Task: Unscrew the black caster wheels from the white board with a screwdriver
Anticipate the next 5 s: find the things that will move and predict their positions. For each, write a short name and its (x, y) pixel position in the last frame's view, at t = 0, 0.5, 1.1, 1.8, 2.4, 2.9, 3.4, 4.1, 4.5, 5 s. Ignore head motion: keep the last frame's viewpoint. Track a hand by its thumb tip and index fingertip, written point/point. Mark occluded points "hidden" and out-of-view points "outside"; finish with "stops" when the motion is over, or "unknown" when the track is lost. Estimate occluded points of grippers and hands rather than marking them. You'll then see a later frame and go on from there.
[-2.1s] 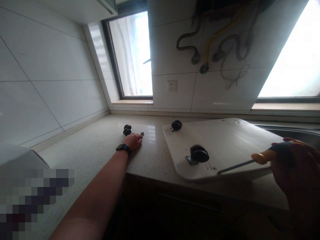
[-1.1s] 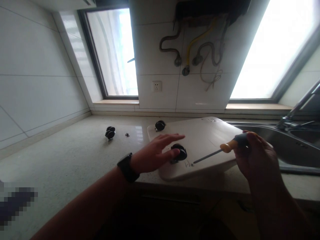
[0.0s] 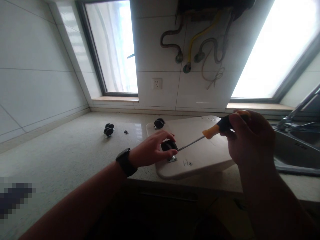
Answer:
orange and black screwdriver: (209, 134) (186, 129) (167, 122) (165, 122) (163, 121) (163, 122) (163, 121) (161, 121) stops
black caster wheel: (170, 148) (158, 145) (153, 144) stops
left hand: (177, 155)/(175, 144) (168, 149)/(163, 141) (162, 138)/(165, 137) (165, 136)/(169, 134) (164, 134)/(168, 136) (164, 135)/(168, 136) (165, 135)/(165, 137) (167, 135)/(159, 137) (163, 132)/(166, 131) (168, 134)/(158, 134)
right hand: (228, 116)/(236, 113) (193, 108)/(203, 100) (165, 104)/(172, 97) (158, 105)/(171, 95) (158, 100)/(164, 101) (153, 108)/(162, 102) (157, 106)/(159, 99) (152, 108)/(154, 96) (157, 106)/(153, 93) (148, 106)/(151, 91)

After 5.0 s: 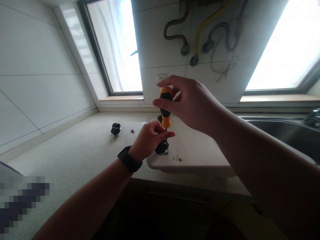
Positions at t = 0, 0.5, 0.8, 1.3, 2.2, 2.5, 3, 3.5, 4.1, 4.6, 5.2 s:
orange and black screwdriver: (166, 121) (169, 119) (168, 119) (173, 118) (171, 119) (170, 121) (171, 119) (169, 118) (171, 118) stops
left hand: (176, 133)/(165, 133) (171, 131)/(174, 133) (174, 131)/(168, 133) (172, 132)/(175, 134) (172, 133)/(176, 133) (174, 134)/(171, 136) (173, 135)/(175, 135) (175, 134)/(167, 133) (174, 133)/(171, 133) (174, 133)/(173, 132) (174, 133)/(174, 131)
right hand: (153, 104)/(156, 87) (164, 96)/(163, 88) (162, 103)/(161, 84) (163, 101)/(162, 89) (167, 104)/(165, 88) (162, 104)/(162, 88) (169, 98)/(163, 88) (164, 102)/(164, 87) (166, 102)/(168, 88) (166, 101)/(175, 87) (165, 101)/(176, 87)

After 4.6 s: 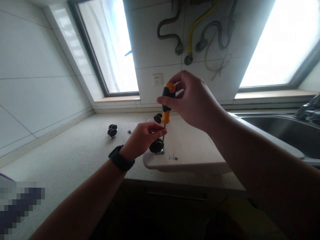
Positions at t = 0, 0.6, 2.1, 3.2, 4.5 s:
right hand: (158, 101)/(167, 87) (157, 101)/(167, 87) (159, 102)/(170, 87) (157, 101)/(169, 86) (165, 99)/(173, 87)

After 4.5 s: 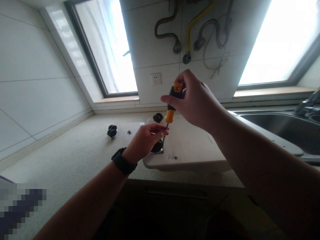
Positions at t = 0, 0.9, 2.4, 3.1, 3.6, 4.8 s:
orange and black screwdriver: (170, 117) (165, 118) (167, 118) (180, 103) hidden (214, 128)
small metal screw: hidden hidden hidden (162, 126) (149, 120) (126, 134)
left hand: (168, 131)/(170, 130) (170, 133)/(166, 133) (169, 134)/(166, 135) (163, 129)/(165, 125) (149, 122)/(149, 118) (125, 136)/(126, 133)
right hand: (163, 99)/(171, 86) (155, 103)/(158, 90) (165, 106)/(164, 86) (183, 90)/(192, 66) unknown

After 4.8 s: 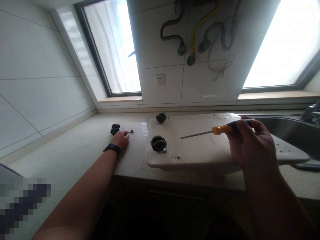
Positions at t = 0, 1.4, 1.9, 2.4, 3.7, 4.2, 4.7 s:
orange and black screwdriver: (218, 130) (216, 134) (214, 134) (212, 134) (177, 124) (166, 124) (169, 122)
right hand: (236, 123)/(245, 119) (229, 124)/(240, 119) (228, 124)/(240, 119) (227, 123)/(235, 119) (172, 114)/(181, 96) (161, 116)/(160, 93) (158, 105)/(162, 92)

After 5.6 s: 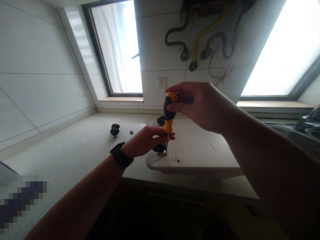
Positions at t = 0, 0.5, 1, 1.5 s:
right hand: (165, 109)/(163, 93) (157, 114)/(155, 92) (160, 106)/(164, 102) (160, 106)/(167, 105)

